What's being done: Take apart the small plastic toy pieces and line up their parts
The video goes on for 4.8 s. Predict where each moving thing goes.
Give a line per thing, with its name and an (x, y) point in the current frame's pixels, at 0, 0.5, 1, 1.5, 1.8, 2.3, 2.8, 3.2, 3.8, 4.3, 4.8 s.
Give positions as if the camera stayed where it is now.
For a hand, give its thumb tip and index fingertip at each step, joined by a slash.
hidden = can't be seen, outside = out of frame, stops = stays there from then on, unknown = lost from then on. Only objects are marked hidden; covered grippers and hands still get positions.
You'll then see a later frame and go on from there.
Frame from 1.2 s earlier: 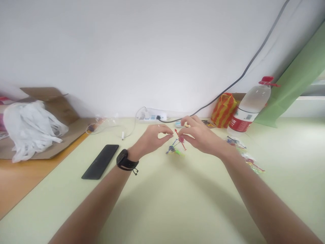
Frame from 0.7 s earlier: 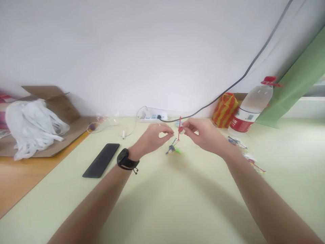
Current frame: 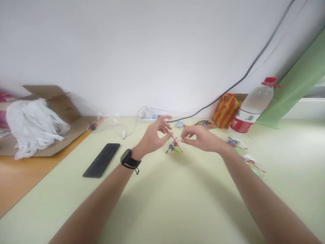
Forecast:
clear plastic bag of toy pieces: (174, 146) (180, 150) (180, 143) (176, 141) (175, 139) (175, 140) (175, 145) (177, 147) (175, 146) (173, 149) (174, 143)
left hand: (174, 136)/(172, 121) (176, 143)/(175, 143) (179, 145)/(179, 138) (179, 143)/(178, 141) (178, 139)/(176, 138) (177, 137)/(174, 133) (174, 137)/(174, 137) (170, 141)/(171, 142) (173, 138)/(170, 141) (169, 134)/(169, 132) (168, 132)/(167, 131)
right hand: (183, 141)/(183, 141) (183, 137)/(185, 138) (182, 134)/(186, 131) (179, 140)/(177, 131) (179, 144)/(176, 140) (179, 141)/(180, 142) (180, 135)/(180, 131) (180, 132)/(180, 133) (182, 133)/(182, 133) (182, 136)/(181, 134) (186, 132)/(183, 133)

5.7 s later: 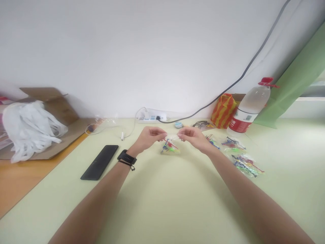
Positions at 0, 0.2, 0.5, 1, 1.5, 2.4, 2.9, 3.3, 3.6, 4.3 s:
clear plastic bag of toy pieces: (171, 145) (171, 145) (172, 145) (170, 146) (172, 146) (172, 145) (173, 146) (174, 149) (175, 150) (177, 152)
right hand: (178, 136)/(178, 137) (179, 135)/(178, 134) (182, 134)/(179, 133) (178, 134)/(180, 134) (181, 136)/(179, 136) (179, 137)/(178, 134) (175, 139)/(176, 142) (175, 136)/(182, 142) (182, 133)/(197, 138) (180, 136)/(185, 142)

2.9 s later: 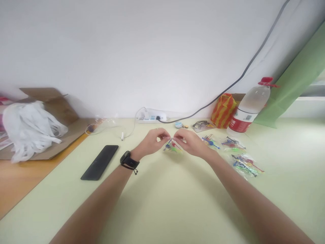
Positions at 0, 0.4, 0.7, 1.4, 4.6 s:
clear plastic bag of toy pieces: (173, 146) (174, 149) (175, 150) (177, 152) (214, 157)
left hand: (171, 138)/(171, 140) (173, 136)/(172, 139) (170, 135)/(170, 138) (173, 137)/(171, 138) (207, 173)/(204, 135)
right hand: (175, 139)/(176, 142) (175, 136)/(182, 142) (182, 133)/(197, 138) (180, 135)/(184, 142) (162, 140)/(160, 127)

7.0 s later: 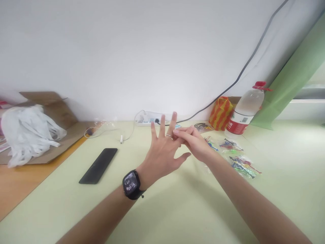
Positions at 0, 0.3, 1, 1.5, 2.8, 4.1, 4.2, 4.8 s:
clear plastic toy bag: (211, 144) (211, 144) (211, 144) (205, 144) (176, 148) hidden hidden hidden
blue toy spinner: hidden hidden hidden (208, 144) (178, 150) (177, 159) (177, 159) (178, 163)
left hand: (189, 152)/(192, 129) (180, 150)/(184, 129) (177, 152)/(180, 139) (168, 141)/(164, 152) (173, 151)/(173, 144) (166, 140)/(168, 143) (167, 141)/(167, 142) (166, 158)/(163, 157)
right hand: (172, 133)/(173, 140) (172, 133)/(173, 140) (169, 142)/(171, 147) (201, 136)/(203, 135) (181, 143)/(179, 140) (200, 119)/(196, 114) (196, 119)/(193, 114) (172, 157)/(168, 159)

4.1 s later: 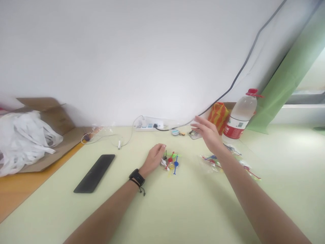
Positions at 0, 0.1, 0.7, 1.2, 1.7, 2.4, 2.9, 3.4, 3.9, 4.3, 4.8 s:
white toy arrow: (165, 164) (165, 164) (167, 167) (151, 155) (151, 143) (156, 143) (157, 150) stops
white round toy base: hidden hidden (165, 165) (149, 153) (151, 144) (152, 147) (151, 149) (149, 152) stops
black toy arrow: (166, 157) (166, 157) (166, 157) (166, 157) (166, 157) (166, 157) (163, 152) (152, 144) (136, 184) (143, 170) (157, 137)
black round toy base: (165, 159) (165, 159) hidden hidden hidden hidden hidden (152, 143) (136, 182) (143, 167) (157, 137)
left hand: (165, 146)/(167, 148) (166, 146)/(166, 148) (165, 164)/(162, 163) (153, 151)/(147, 153) (153, 144)/(153, 143) (155, 151)/(151, 151) (153, 150)/(153, 147) (157, 134)/(157, 132) (148, 132)/(148, 133) (147, 133)/(146, 135) (159, 139)/(158, 137)
right hand: (198, 124)/(194, 119) (194, 125)/(192, 120) (171, 163)/(167, 165) (159, 152)/(158, 153) (152, 144)/(154, 143) (156, 148)/(154, 145) (169, 151)/(166, 151) (155, 136)/(159, 136) (141, 172)/(140, 169) (150, 170)/(145, 168) (157, 139)/(159, 135)

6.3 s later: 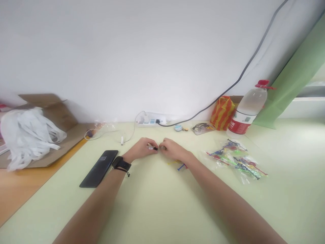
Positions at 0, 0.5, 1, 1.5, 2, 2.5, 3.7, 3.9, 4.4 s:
red toy arrow: (183, 159) (183, 159) (185, 161) (169, 144) (154, 151) (154, 145) (172, 141) (171, 141) (169, 141)
red round toy base: (182, 159) (182, 159) (184, 160) (166, 142) (153, 152) (152, 158) stops
left hand: (158, 151)/(159, 150) (159, 147)/(158, 145) (174, 152)/(175, 150) (168, 145)/(167, 142) (153, 155)/(153, 151) (153, 160)/(151, 163) (115, 159)/(107, 146) (112, 161)/(108, 146) (118, 158)/(111, 144)
right hand: (163, 150)/(159, 152) (181, 155)/(178, 153) (184, 151)/(184, 152) (162, 138)/(166, 139) (153, 153)/(152, 151) (158, 149)/(156, 150) (188, 153)/(185, 151) (188, 152)/(185, 150) (181, 149)/(179, 148)

